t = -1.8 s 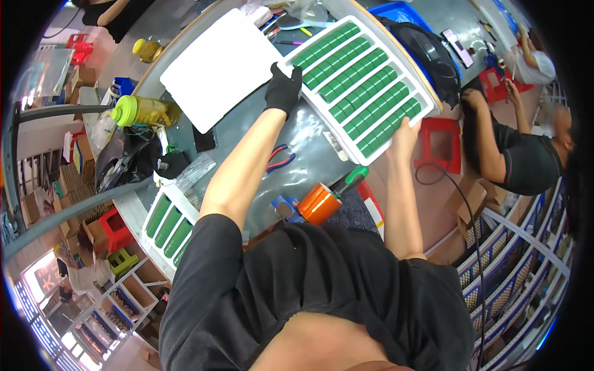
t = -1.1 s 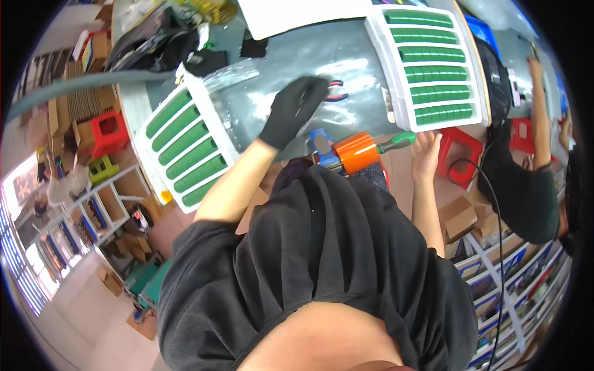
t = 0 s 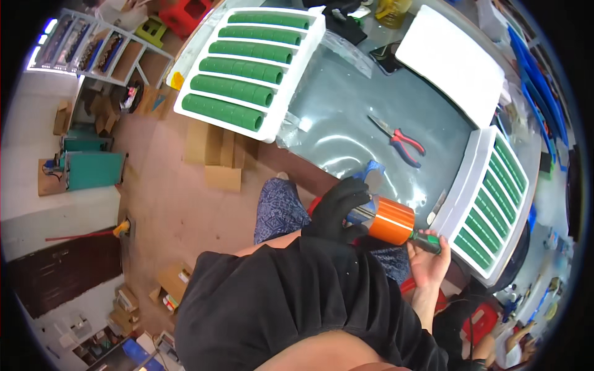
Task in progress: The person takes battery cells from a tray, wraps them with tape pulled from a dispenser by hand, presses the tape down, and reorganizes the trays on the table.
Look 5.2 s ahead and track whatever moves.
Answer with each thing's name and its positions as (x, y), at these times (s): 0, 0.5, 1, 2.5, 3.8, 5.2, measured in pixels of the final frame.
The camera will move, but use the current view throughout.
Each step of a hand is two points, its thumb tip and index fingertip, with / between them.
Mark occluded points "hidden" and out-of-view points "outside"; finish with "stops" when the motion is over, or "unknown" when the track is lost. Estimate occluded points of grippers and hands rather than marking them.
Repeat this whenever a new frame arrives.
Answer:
wide orange tape roll: (392, 222) (392, 222) (392, 222) (392, 222) (386, 185) (384, 229)
strip of translucent amber tape: hidden hidden hidden (373, 210) (362, 204) (351, 204)
left hand: (367, 228)/(366, 196) (365, 192)/(372, 185) (364, 189)/(372, 185) (351, 196)/(356, 190) (331, 203)/(335, 184) (340, 222)/(340, 213)
right hand: (443, 239)/(433, 233) (449, 226)/(443, 221) (440, 239)/(435, 233) (377, 222)/(377, 209) (361, 220)/(364, 219) (502, 248)/(505, 255)

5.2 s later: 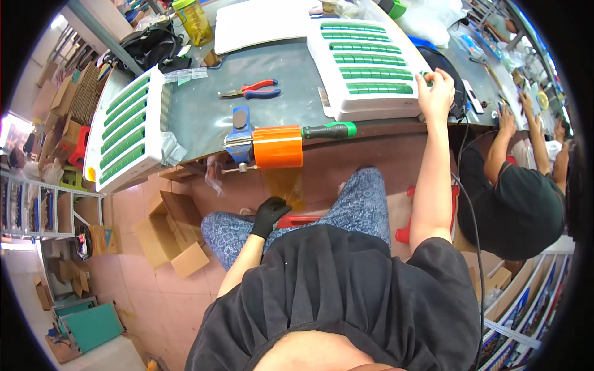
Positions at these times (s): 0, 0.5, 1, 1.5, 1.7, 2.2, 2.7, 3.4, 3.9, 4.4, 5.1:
green ring-shaped cell: (428, 78) (391, 61) stops
green ring-shaped cell: (409, 89) (416, 89) (434, 92) (310, 196) (288, 204) (294, 203) (298, 204) (294, 203) (296, 204) (296, 203) (298, 193)
strip of translucent amber tape: (284, 187) (288, 189) (296, 182) (295, 182) (297, 181) stops
left hand: (289, 209)/(283, 203) (292, 210)/(287, 203) (294, 206)/(289, 200) (296, 217)/(287, 197) (295, 214)/(282, 195) (297, 213)/(284, 199) (296, 213)/(291, 205) (299, 214)/(289, 201) (296, 216)/(292, 203) (294, 194)/(299, 190) (296, 205)/(286, 192)
right hand: (418, 76)/(428, 77) (409, 78)/(423, 79) (420, 80)/(425, 83) (307, 188)/(304, 188) (287, 196)/(282, 197) (292, 194)/(288, 197) (295, 194)/(293, 202) (313, 206)/(301, 202) (298, 210)/(295, 204) (301, 208)/(300, 198) (301, 206)/(301, 196)

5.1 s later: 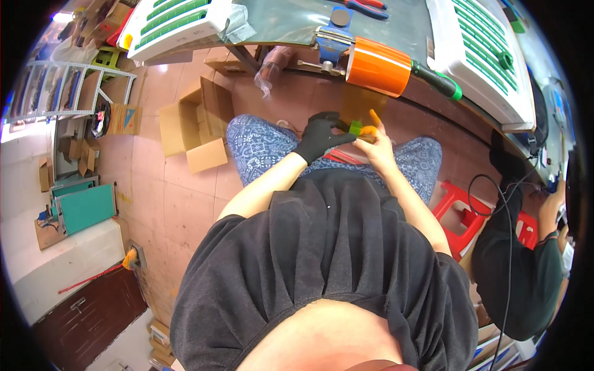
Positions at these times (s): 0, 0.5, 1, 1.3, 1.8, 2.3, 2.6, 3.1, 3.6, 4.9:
green ring-shaped cell: (355, 128) (357, 132) (354, 133) (353, 126) (355, 132) (353, 130) (353, 129) (353, 128) (344, 147) (374, 134)
strip of translucent amber tape: (363, 113) (365, 118) (363, 124) (359, 121) (363, 126) (359, 126) (359, 126) (354, 122) (348, 149) (377, 133)
thin metal cutter blade: (430, 52) (430, 52) (430, 52) (430, 52) (417, 61) (393, 142) (366, 128) (365, 125) (364, 122) (425, 54)
left hand: (349, 138)/(343, 121) (352, 125)/(360, 123) (351, 128)/(359, 123) (350, 130)/(358, 125) (352, 138)/(361, 133) (357, 139)/(362, 132) (356, 136)/(363, 131) (358, 135)/(362, 131) (346, 146)/(347, 146) (359, 139)/(371, 130)
right hand: (354, 142)/(357, 132) (363, 139)/(365, 135) (389, 143)/(385, 136) (418, 79)/(432, 60) (421, 82)/(428, 79) (407, 151)/(410, 144) (379, 139)/(375, 129) (370, 130)/(364, 121) (383, 133)/(379, 125) (363, 156)/(369, 118)

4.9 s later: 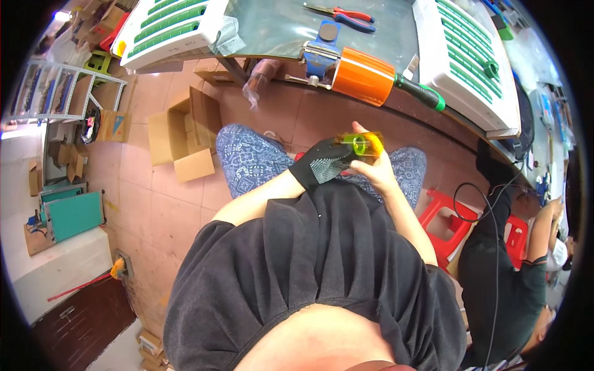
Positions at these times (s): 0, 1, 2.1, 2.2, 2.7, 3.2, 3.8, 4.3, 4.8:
green ring-shaped cell: (361, 145) (363, 163) (359, 144) (358, 143) (361, 146) (370, 164) (363, 170) (364, 168) (358, 177)
strip of translucent amber tape: (364, 144) (365, 158) (359, 143) (358, 142) (361, 142) (370, 163) (363, 169) (364, 168) (358, 177)
left hand: (346, 149)/(358, 141) (347, 162)/(353, 155) (357, 147)/(354, 139) (357, 145)/(352, 138) (352, 140)/(353, 136) (351, 174)/(351, 166) (349, 183)/(345, 176) (313, 138)/(317, 127) (356, 174)/(354, 164)
right hand: (350, 166)/(356, 129) (366, 178)/(359, 154) (352, 156)/(361, 141) (350, 153)/(362, 140) (357, 158)/(364, 141) (364, 177)/(372, 156) (359, 181)/(360, 160) (375, 176)/(361, 156) (363, 179)/(343, 160)

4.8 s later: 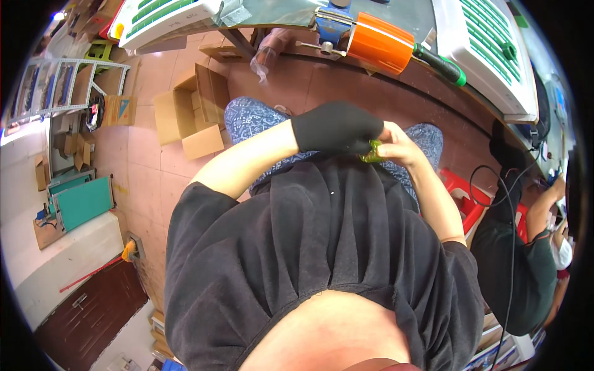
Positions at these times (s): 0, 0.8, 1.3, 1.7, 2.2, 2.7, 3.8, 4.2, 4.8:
green ring-shaped cell: (373, 152) (374, 146) (371, 125) (375, 134) (380, 126) (376, 124) stops
strip of translucent amber tape: (373, 152) (374, 146) (371, 125) (375, 134) (380, 126) (376, 124) stops
left hand: (371, 149)/(370, 139) (365, 160)/(365, 148) (363, 148)/(368, 140) (355, 149)/(360, 135) (360, 135)/(368, 125) (364, 138)/(368, 126) (370, 128)/(367, 120) (366, 125)/(364, 116) (367, 123)/(365, 116)
right hand: (379, 154)/(357, 133) (378, 146)/(366, 136) (367, 139)/(371, 118) (382, 120)/(369, 126) (369, 145)/(368, 110) (369, 140)/(368, 110) (363, 134)/(375, 113) (379, 128)/(367, 110) (369, 135)/(375, 113)

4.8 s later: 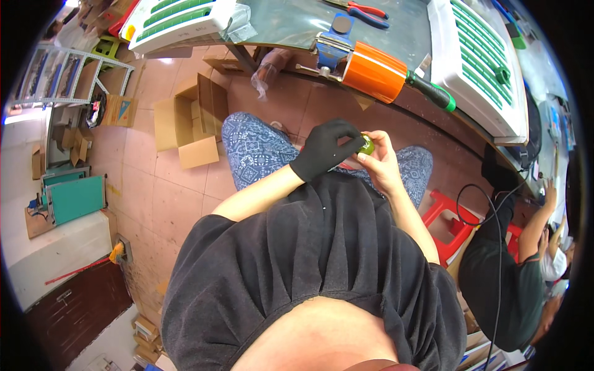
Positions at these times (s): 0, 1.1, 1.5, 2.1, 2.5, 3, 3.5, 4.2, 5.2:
green ring-shaped cell: (367, 145) (366, 152) (361, 152) (355, 155) (355, 144) (382, 144) (516, 116) hidden (509, 117)
strip of translucent amber tape: (367, 145) (366, 152) (361, 152) (355, 155) (355, 144) (382, 144) (516, 116) hidden (509, 117)
left hand: (358, 144)/(356, 137) (354, 170)/(354, 165) (357, 150)/(358, 139) (356, 162)/(360, 155) (358, 152)/(361, 141) (378, 148)/(385, 125) (351, 157)/(360, 143) (335, 153)/(339, 141) (326, 101)/(322, 86)
right hand: (360, 156)/(367, 135) (379, 153)/(362, 138) (373, 151)/(359, 140) (354, 168)/(359, 146) (358, 157)/(367, 146) (385, 154)/(396, 139) (517, 115)/(524, 118) (502, 112)/(511, 108) (388, 122)/(397, 101)

